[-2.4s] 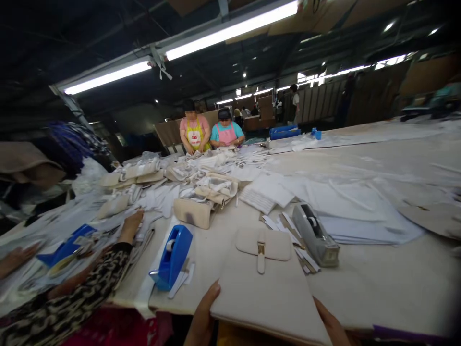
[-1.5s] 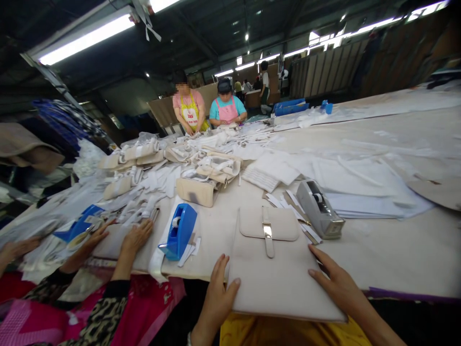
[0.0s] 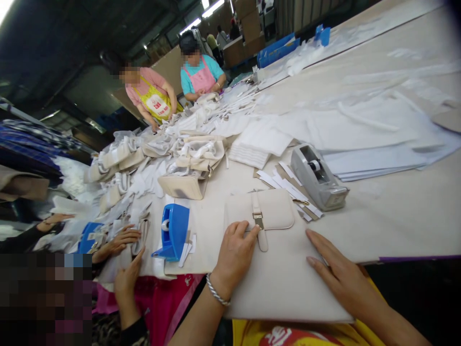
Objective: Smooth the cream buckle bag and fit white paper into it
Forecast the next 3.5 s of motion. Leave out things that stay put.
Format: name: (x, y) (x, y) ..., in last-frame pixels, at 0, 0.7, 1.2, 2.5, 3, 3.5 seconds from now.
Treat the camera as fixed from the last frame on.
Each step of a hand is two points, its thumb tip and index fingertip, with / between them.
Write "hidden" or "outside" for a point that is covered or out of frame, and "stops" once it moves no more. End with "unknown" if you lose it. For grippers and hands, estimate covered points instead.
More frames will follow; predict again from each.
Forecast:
left hand: (254, 239)/(260, 226) (254, 237)/(260, 225) (250, 238)/(263, 223) (259, 249)/(261, 221) (258, 225)/(264, 208) (254, 220)/(262, 208)

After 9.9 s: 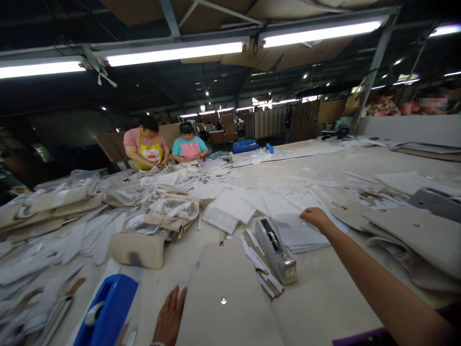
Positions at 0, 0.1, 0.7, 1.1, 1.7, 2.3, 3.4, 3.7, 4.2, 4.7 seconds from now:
thin white paper sheet: (295, 223) (291, 218) (230, 277) (214, 316) (221, 314) (221, 311) (224, 281) (227, 286) (235, 288) (229, 290)
left hand: (176, 308)/(185, 289) (174, 308)/(185, 289) (166, 292)/(170, 283) (193, 278)/(202, 279) (198, 299)/(192, 277) (220, 292)/(219, 271) (224, 291)/(224, 272) (222, 293)/(220, 272) (222, 280)/(217, 271) (222, 271)/(212, 275)
right hand: (303, 216)/(304, 219) (299, 213)/(300, 217) (216, 307)/(225, 308) (217, 313)/(223, 315) (228, 309)/(226, 288) (228, 304)/(224, 277) (225, 274)/(227, 272) (226, 275)/(227, 271) (225, 275)/(228, 266) (226, 273)/(229, 267)

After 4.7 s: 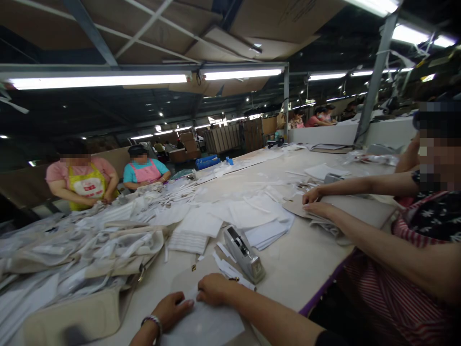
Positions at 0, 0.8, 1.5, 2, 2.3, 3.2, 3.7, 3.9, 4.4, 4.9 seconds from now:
cream buckle bag: (202, 332) (202, 332) (202, 332) outside outside outside outside outside outside outside
thin white paper sheet: (202, 319) outside (209, 338) (204, 332) (207, 333) outside outside outside outside outside
left hand: (191, 301)/(182, 312) (200, 314)/(193, 304) (199, 321)/(195, 305) (200, 325)/(194, 306) (200, 324)/(195, 305) outside outside outside outside outside
right hand: (197, 301)/(200, 293) (199, 305)/(201, 302) (204, 283)/(209, 279) (194, 268)/(198, 263) (189, 274)/(193, 274) (205, 316)/(200, 311) (208, 337)/(203, 335) (209, 341)/(204, 337) outside/(202, 345) outside

